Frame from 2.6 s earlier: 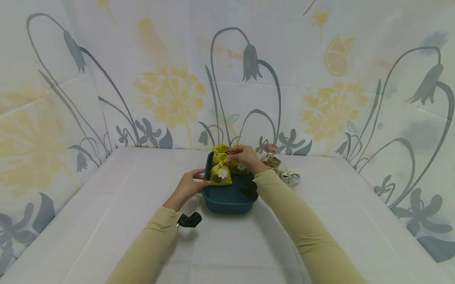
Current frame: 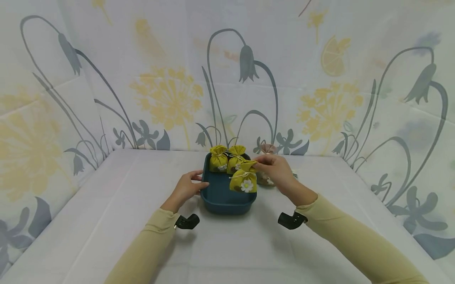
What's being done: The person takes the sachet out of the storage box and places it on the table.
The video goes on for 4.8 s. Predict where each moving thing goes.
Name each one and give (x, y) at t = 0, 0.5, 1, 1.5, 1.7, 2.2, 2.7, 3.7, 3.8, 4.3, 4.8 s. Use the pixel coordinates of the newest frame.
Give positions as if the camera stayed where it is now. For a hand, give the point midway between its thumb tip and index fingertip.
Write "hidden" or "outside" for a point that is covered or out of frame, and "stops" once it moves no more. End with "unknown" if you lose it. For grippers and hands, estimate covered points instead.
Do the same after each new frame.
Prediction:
yellow sachet with white flower: (244, 179) (265, 185) (280, 189) (287, 188) (286, 185) (285, 179) stops
right hand: (255, 163) (276, 169) (291, 173) (298, 174) (299, 171) (298, 164) (299, 168) (303, 174) (301, 174) (293, 176) (284, 174)

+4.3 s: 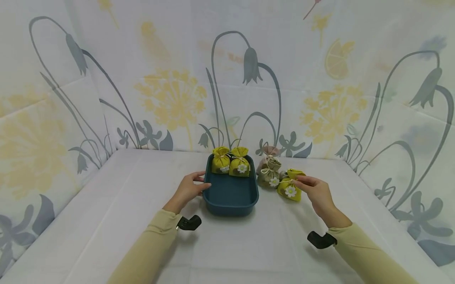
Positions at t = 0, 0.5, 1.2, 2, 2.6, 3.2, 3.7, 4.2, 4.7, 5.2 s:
right hand: (296, 178) (287, 177) (274, 172) (260, 163) (252, 156) (246, 150) (246, 147) (247, 149) (241, 155) (240, 164)

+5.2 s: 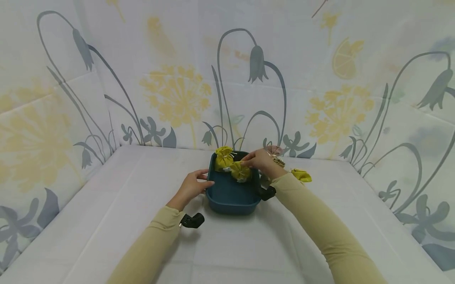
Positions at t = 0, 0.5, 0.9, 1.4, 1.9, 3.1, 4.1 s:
yellow sachet with white flower: (240, 171) (240, 181) (242, 186) (249, 182) (265, 179) (281, 186) (279, 186)
right hand: (243, 163) (245, 167) (247, 169) (256, 164) (273, 161) (288, 172) (288, 169)

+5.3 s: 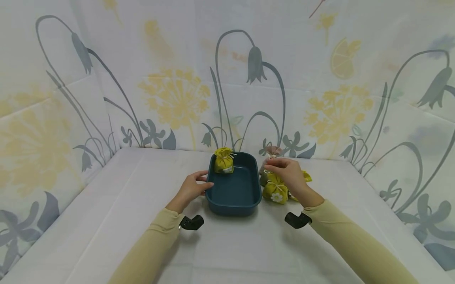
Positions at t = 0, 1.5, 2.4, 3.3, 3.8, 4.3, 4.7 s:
yellow sachet with white flower: (224, 162) (224, 162) (224, 161) (223, 168) (226, 178) (240, 176) (253, 179)
right hand: (267, 164) (240, 153) (233, 150) (225, 159) (231, 163) (248, 159) (263, 161)

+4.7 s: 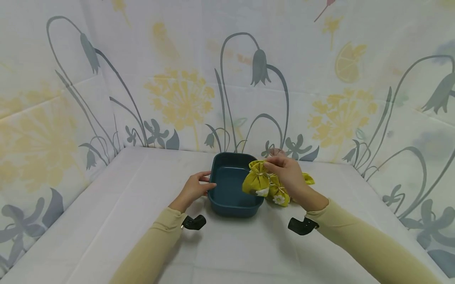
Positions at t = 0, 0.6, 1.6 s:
yellow sachet with white flower: (256, 180) (280, 192) (299, 202)
right hand: (265, 163) (293, 176) (307, 185)

